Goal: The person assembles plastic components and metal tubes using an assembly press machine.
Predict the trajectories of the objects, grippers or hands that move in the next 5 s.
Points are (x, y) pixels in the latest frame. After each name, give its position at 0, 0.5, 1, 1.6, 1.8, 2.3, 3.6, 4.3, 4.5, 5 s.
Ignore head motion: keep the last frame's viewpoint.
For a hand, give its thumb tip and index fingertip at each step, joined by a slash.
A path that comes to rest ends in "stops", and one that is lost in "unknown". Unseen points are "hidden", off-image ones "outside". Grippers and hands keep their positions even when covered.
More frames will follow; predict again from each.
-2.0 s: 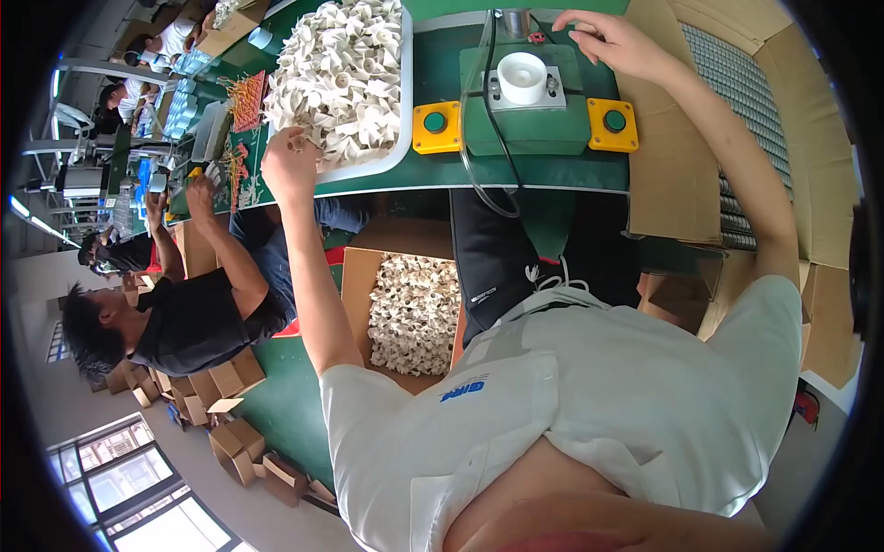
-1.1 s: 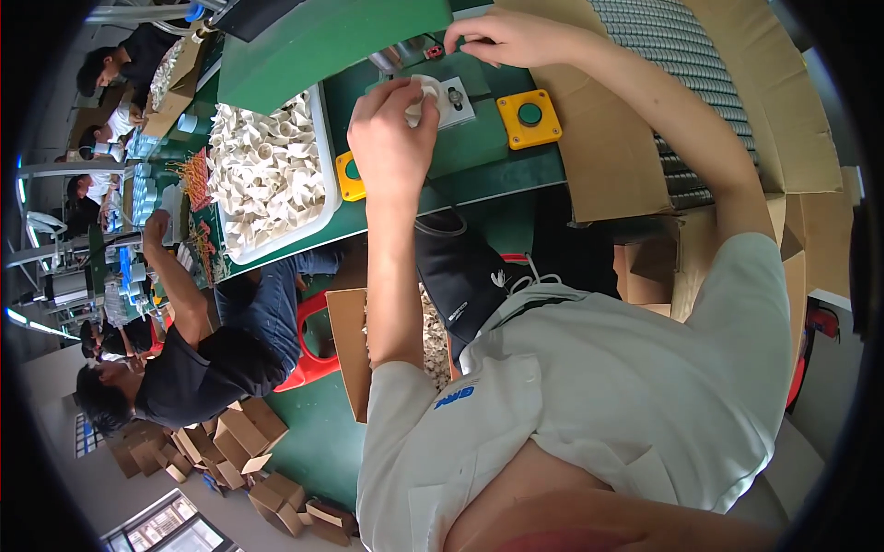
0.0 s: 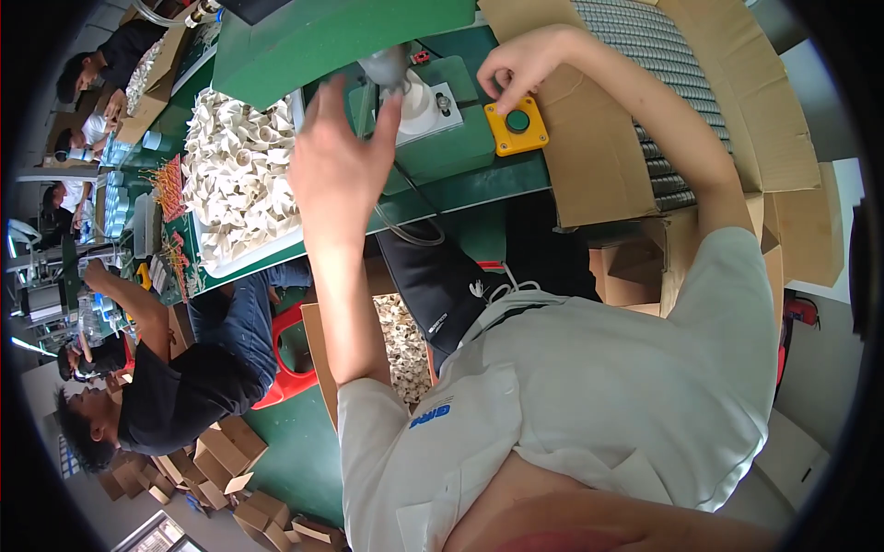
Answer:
white plastic component: (412, 99) (354, 342) hidden hidden hidden hidden hidden hidden hidden hidden
white plastic component: hidden hidden hidden hidden (215, 236) (201, 233) (412, 103) (390, 70) (419, 197) (323, 383)
short stack of metal tubes: hidden (400, 57) (425, 78) (491, 59) hidden hidden hidden hidden hidden (405, 40)
left hand: (381, 108)/(346, 97) (358, 332)/(352, 332) (247, 304)/(236, 295) (233, 208)/(210, 202) (229, 223)/(209, 210) (208, 215)/(197, 208) (364, 203)/(361, 171) (414, 55)/(381, 62) (419, 194)/(411, 200) (314, 375)/(327, 396)
right hand: (514, 125)/(511, 100) (358, 20)/(359, 90) (378, 15)/(371, 86) (443, 30)/(426, 56) (439, 88)/(427, 91) (442, 83)/(428, 80) (517, 121)/(505, 103) (523, 119)/(518, 94) (467, 72)/(485, 71) (371, 13)/(365, 45)

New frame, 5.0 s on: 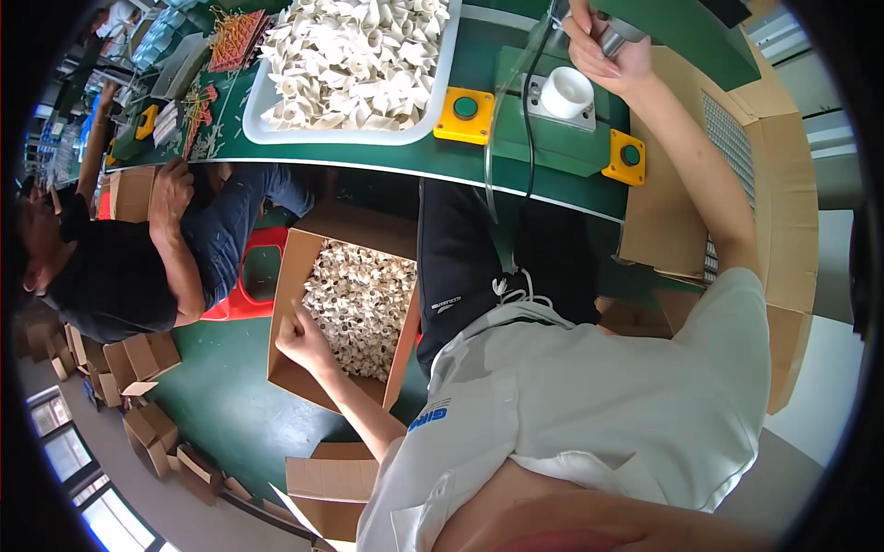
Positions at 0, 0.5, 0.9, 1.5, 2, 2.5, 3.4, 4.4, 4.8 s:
white plastic component: hidden (288, 121) (489, 69) (566, 87) (566, 87) (566, 87) hidden hidden hidden
short stack of metal tubes: (612, 41) (598, 55) (623, 86) hidden hidden hidden (590, 47) hidden hidden
left hand: (294, 305)/(300, 334) (301, 119)/(286, 107) (485, 92)/(474, 60) (543, 100)/(534, 69) (484, 148)/(484, 117) (461, 146)/(469, 124) (360, 326)/(328, 327) (331, 58)/(294, 30) (326, 62)/(298, 40)
right hand: (598, 3)/(580, 21) (587, 15)/(584, 54) (603, 29)/(584, 74) (615, 125)/(619, 120) (623, 164)/(622, 138) (620, 168)/(620, 138) (564, 4)/(567, 48) (639, 48)/(637, 54) (625, 57)/(626, 59)

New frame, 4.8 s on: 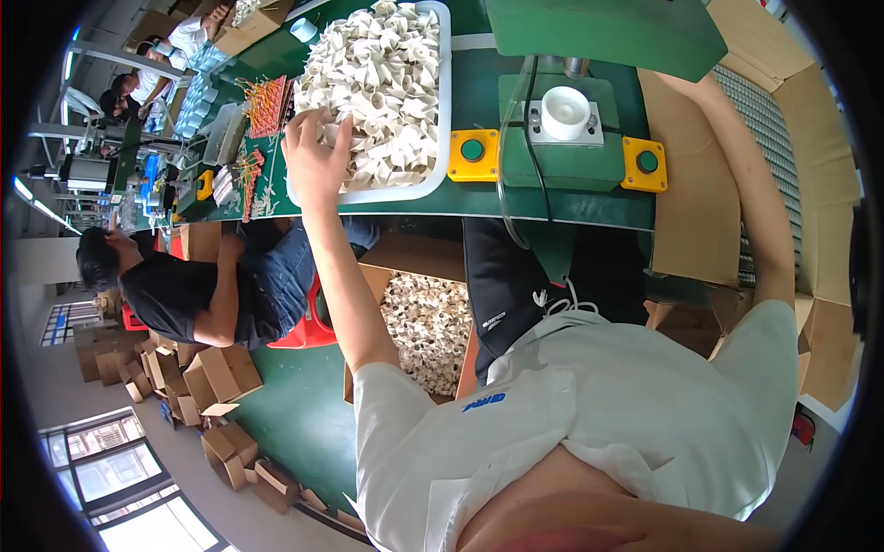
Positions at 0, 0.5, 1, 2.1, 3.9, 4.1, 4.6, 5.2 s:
white plastic component: hidden hidden (291, 91) (546, 113) (400, 317) (391, 363) hidden hidden
short stack of metal tubes: hidden hidden hidden hidden (611, 105) (569, 81) (559, 61) hidden
left hand: (349, 124)/(320, 107) (313, 98)/(301, 100) (294, 89)/(295, 89) (547, 93)/(533, 96) (407, 308)/(396, 309) (375, 348)/(372, 353) (498, 175)/(502, 157) (573, 99)/(572, 82)
right hand: (634, 52)/(637, 54) (625, 47)/(629, 56) (629, 42)/(644, 66) (595, 42)/(599, 61) (606, 111)/(591, 127) (569, 91)/(556, 103) (600, 62)/(585, 57) (734, 134)/(733, 111)

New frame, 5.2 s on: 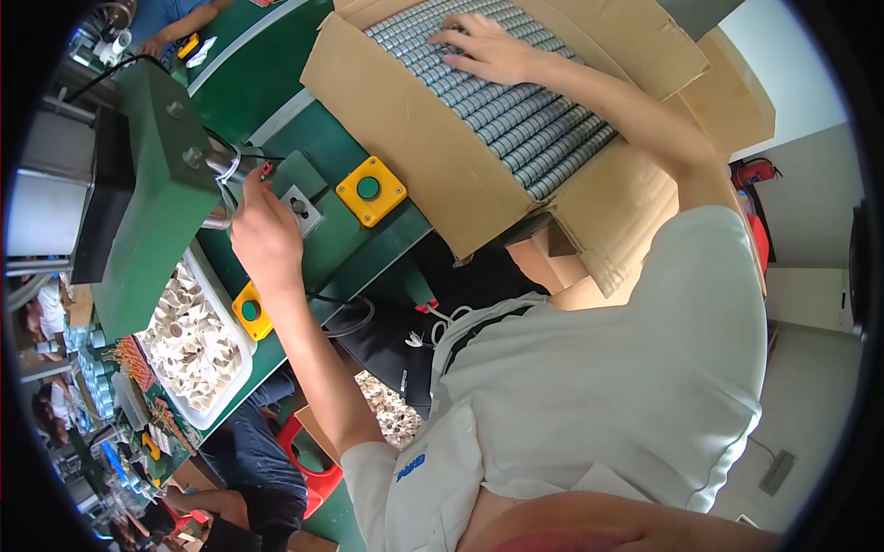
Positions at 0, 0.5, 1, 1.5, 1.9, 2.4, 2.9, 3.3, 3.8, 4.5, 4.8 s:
stack of metal tubes: hidden hidden hidden hidden hidden hidden (400, 9) (372, 40) (379, 69) (401, 173) (356, 271)
left hand: (279, 193)/(270, 178) (287, 198)/(276, 180) (283, 203)/(274, 183) (280, 208)/(271, 188) (278, 213)/(270, 194) (286, 206)/(274, 188) (290, 203)/(279, 185) (291, 204)/(279, 186) (290, 205)/(281, 190) (398, 251)/(351, 232) (381, 282)/(326, 271)
right hand: (453, 56)/(439, 37) (368, 48)/(362, 27) (353, 41)/(358, 30) (350, 47)/(354, 44) (350, 50)/(356, 47) (366, 37)/(365, 35) outside/(369, 7) (373, 47)/(383, 42) (367, 48)/(378, 37) (379, 184)/(413, 195) (360, 280)/(382, 295)

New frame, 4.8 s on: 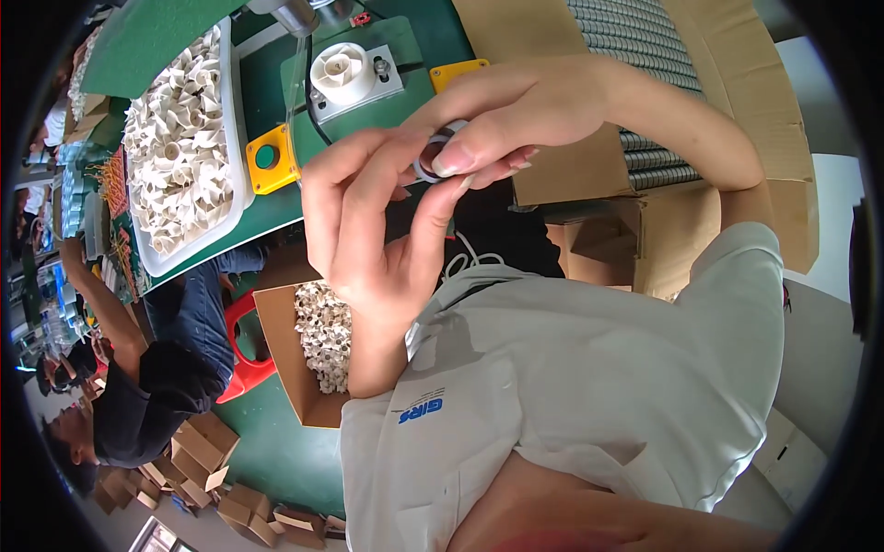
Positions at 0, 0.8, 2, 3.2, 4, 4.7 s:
white plastic component: (338, 68) (338, 68) (338, 68) (326, 45) hidden hidden
stack of metal tubes: (443, 152) (403, 164) (432, 32) (437, 37) (417, 11) (432, 13)
left hand: (460, 180)/(411, 131) (399, 180)/(360, 144) (207, 178)/(197, 158) (351, 52)/(317, 44) (308, 193)/(293, 171) (380, 48)/(350, 32)
right hand: (449, 161)/(454, 194) (356, 141)/(410, 196) (423, 68)/(442, 51) (438, 72)/(440, 57) (387, 34)/(387, 26) (414, 39)/(417, 31)

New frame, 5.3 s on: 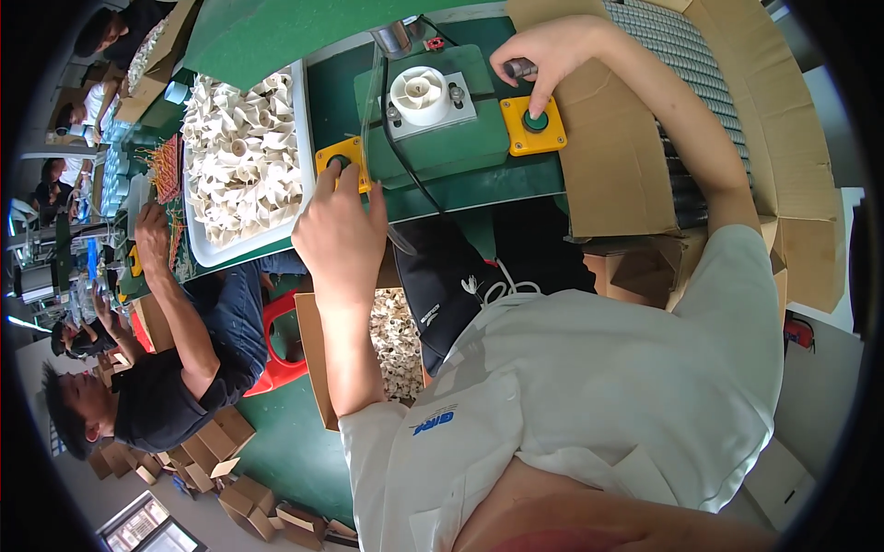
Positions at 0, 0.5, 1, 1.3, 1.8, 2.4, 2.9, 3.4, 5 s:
white plastic component: (418, 88) (418, 88) (366, 286) hidden hidden hidden hidden hidden hidden
white plastic component: hidden hidden hidden hidden hidden (288, 119) (421, 84) (424, 87) (417, 96)
stack of metal tubes: (521, 68) (528, 78) (454, 37) (413, 33) (507, 7) (491, 10) (487, 16) (484, 21) (519, 78)
left hand: (368, 187)/(344, 161) (374, 174)/(354, 169) (383, 276)/(373, 279) (349, 383)/(319, 384) (268, 189)/(251, 173) (303, 127)/(280, 104) (415, 106)/(411, 85) (407, 100)/(407, 83) (364, 181)/(343, 148)
right hand: (524, 105)/(524, 86) (542, 124)/(542, 87) (441, 72)/(455, 67) (387, 76)/(399, 73) (488, 20)/(499, 12) (471, 25)/(478, 23) (470, 32)/(471, 30) (471, 35)/(471, 33) (537, 125)/(532, 90)

